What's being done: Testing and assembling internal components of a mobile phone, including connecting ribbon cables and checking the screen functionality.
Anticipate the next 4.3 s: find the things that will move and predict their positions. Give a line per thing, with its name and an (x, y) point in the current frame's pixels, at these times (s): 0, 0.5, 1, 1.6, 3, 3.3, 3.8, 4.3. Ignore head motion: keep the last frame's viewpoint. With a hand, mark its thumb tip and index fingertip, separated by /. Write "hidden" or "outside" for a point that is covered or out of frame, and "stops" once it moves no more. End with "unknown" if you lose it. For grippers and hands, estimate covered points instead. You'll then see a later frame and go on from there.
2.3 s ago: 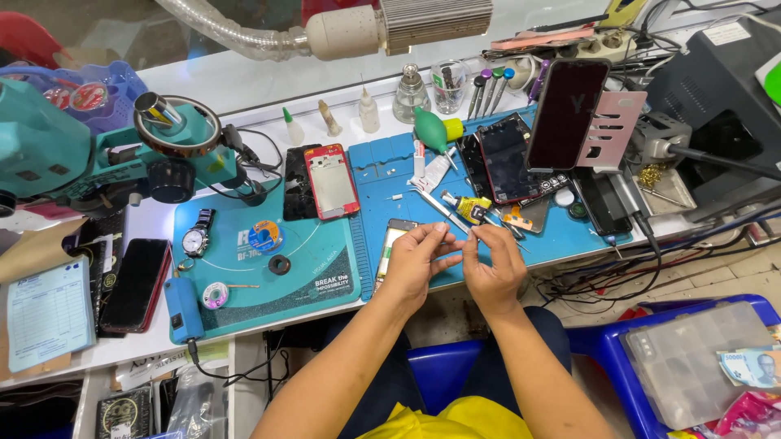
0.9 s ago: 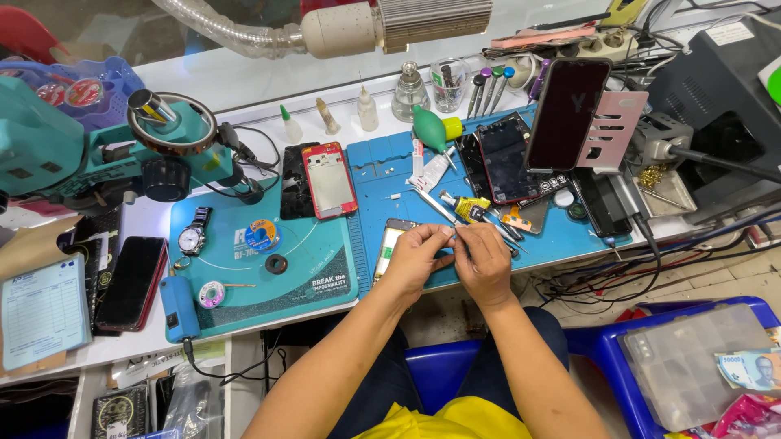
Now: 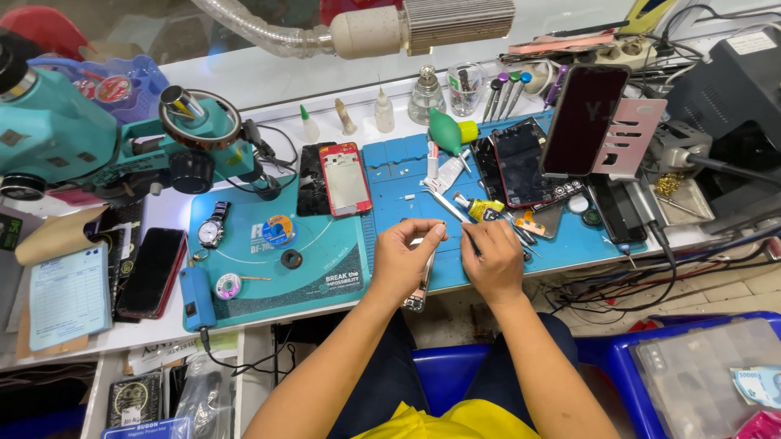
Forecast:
left hand: (444, 228)/(445, 226) (418, 240)/(422, 236) (424, 249)/(432, 245) (423, 250)/(425, 247) (372, 234)/(383, 242) (403, 251)/(390, 239) (407, 293)/(419, 266) (416, 291)/(414, 249)
right hand: (466, 227)/(465, 226) (438, 239)/(431, 232) (433, 246)/(426, 245) (431, 252)/(433, 248) (442, 265)/(441, 262) (444, 262)/(443, 259) (457, 256)/(457, 256) (456, 257)/(457, 259)

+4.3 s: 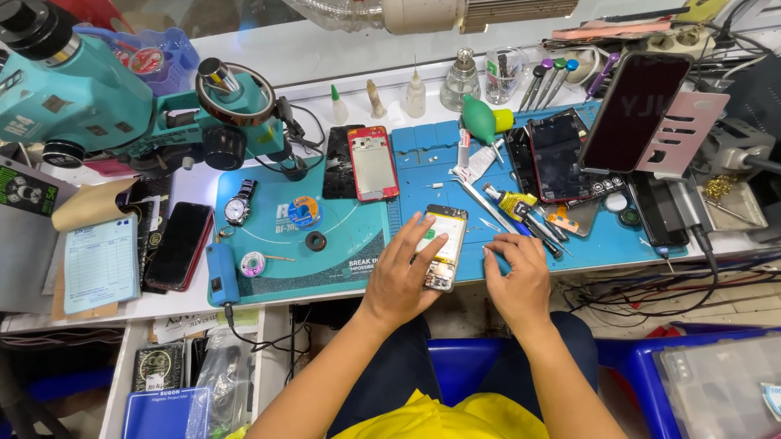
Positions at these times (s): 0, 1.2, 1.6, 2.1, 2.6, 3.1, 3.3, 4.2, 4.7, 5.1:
red phone frame: (372, 163) (372, 163) (372, 161) (417, 160) (419, 161) (423, 157) (438, 150) (421, 162) stops
grey phone back cover: hidden hidden hidden (370, 158) (376, 161) (374, 160) (371, 150) (388, 146) stops
small white glue bottle: (339, 109) (339, 109) (339, 109) (339, 109) (339, 109) (339, 109) (339, 109) (339, 109) (351, 115) (393, 240)
green pointed bottle cap: (334, 91) (334, 91) (334, 91) (334, 91) (334, 91) (334, 91) (334, 91) (334, 91) (358, 87) (375, 224)
left hand: (443, 280)/(447, 236) (426, 254)/(415, 214) (389, 195)/(385, 198) (425, 198)/(424, 196) (376, 190)/(375, 181) (356, 182)/(359, 171) (355, 181)/(358, 170) (387, 213)/(372, 215) (352, 206)/(352, 208) (375, 219)/(400, 215)
right hand: (488, 248)/(488, 249) (494, 256)/(494, 256) (495, 254)/(496, 256) (497, 254)/(497, 255) (476, 215)/(473, 214) (449, 168)/(448, 164) (463, 162)/(461, 159) (351, 117)/(363, 104) (347, 105)/(351, 105) (393, 242)/(372, 245)

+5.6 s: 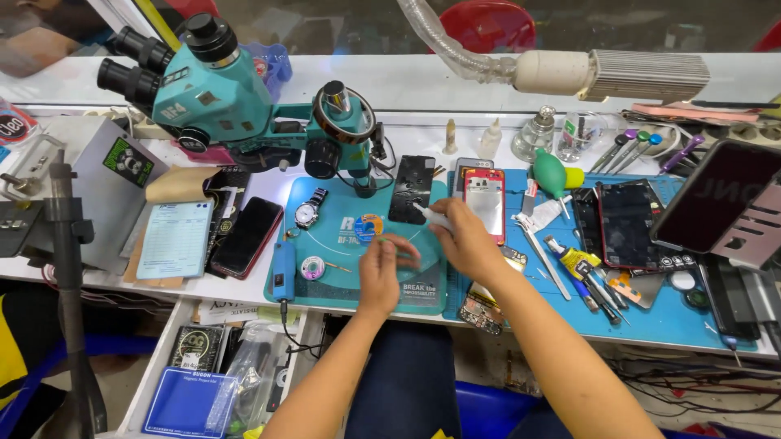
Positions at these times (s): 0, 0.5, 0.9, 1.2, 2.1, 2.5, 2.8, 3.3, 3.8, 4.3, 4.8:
opened phone with exposed battery and board: (488, 299) (488, 299) (488, 299) (488, 299) (488, 299) (488, 299) (488, 299) (488, 299) (488, 299) (488, 299) (508, 289)
small white glue bottle: (438, 219) (421, 205) (422, 205) (429, 200) (464, 262) (459, 267) (452, 240) (421, 135) (411, 143) (416, 140) (416, 140)
green pointed bottle cap: (382, 240) (411, 244) (413, 244) (411, 243) (444, 240) (448, 239) (442, 220) (423, 121) (412, 128) stops
left hand: (382, 238)/(401, 244) (418, 245)/(426, 262) (419, 244)/(427, 261) (415, 243)/(428, 256) (437, 231)/(465, 233) (456, 242)/(473, 258) (438, 244)/(447, 216) (437, 251)/(457, 245) (438, 247)/(455, 244) (465, 270)/(460, 256) (513, 336)/(508, 260)
right hand: (433, 226)/(438, 210) (420, 211)/(421, 205) (423, 210)/(422, 206) (426, 207)/(425, 196) (450, 262)/(457, 246) (457, 261)/(451, 251) (450, 242)/(443, 238) (421, 137)/(429, 130) (408, 143)/(421, 132) (512, 225)/(506, 206) (560, 353)/(554, 344)

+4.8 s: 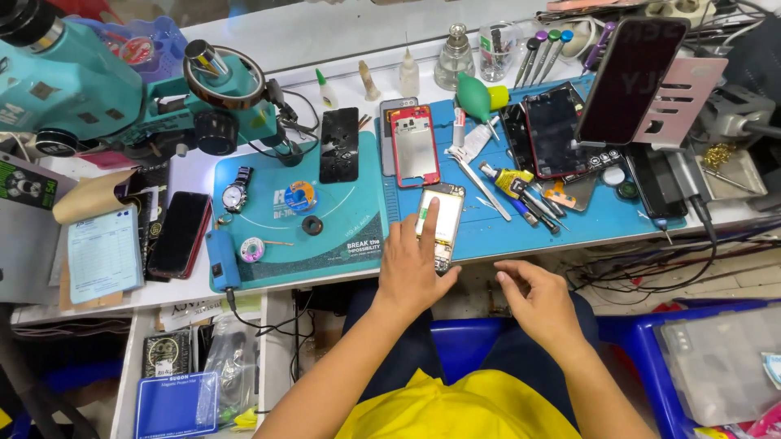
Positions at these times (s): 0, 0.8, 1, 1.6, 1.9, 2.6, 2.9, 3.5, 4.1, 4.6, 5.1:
opened phone with exposed battery and board: (439, 227) (431, 222) (435, 224) (450, 238) (453, 241) (456, 231) (458, 233) (444, 227) stops
left hand: (456, 271)/(431, 199) (420, 257)/(386, 186) (422, 244)/(397, 179) (450, 251)/(442, 219) (450, 253)/(443, 223) (444, 238)/(434, 212) (446, 240)/(439, 214) (449, 229)/(447, 207) (436, 211)/(442, 217) stops
right hand: (503, 277)/(497, 269) (457, 202)/(453, 204) (472, 224)/(472, 226) (490, 233)/(491, 228) (519, 207)/(518, 208) (504, 221)/(498, 226) (498, 196)/(499, 196) (456, 199)/(453, 201) (449, 207)/(443, 212) (445, 211)/(443, 216) (442, 212)/(443, 216)

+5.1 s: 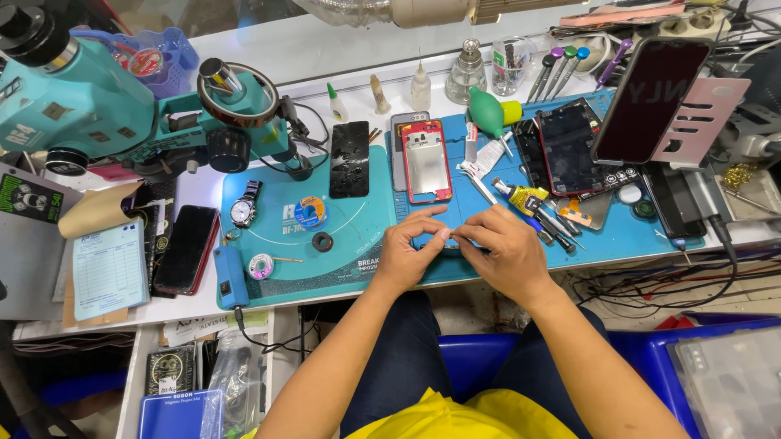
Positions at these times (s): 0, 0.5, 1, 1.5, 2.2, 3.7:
opened phone with exposed battery and board: (454, 249) (454, 248) (453, 249) (474, 250) (471, 254) (451, 245)
black tweezers: (555, 226) (555, 226) (555, 226) (557, 222) (574, 224) (366, 130)
right hand: (456, 232)/(457, 236) (455, 230)/(457, 233) (454, 231)/(458, 234) (548, 228)/(551, 222) (573, 224)/(577, 218) (370, 131)/(367, 134)

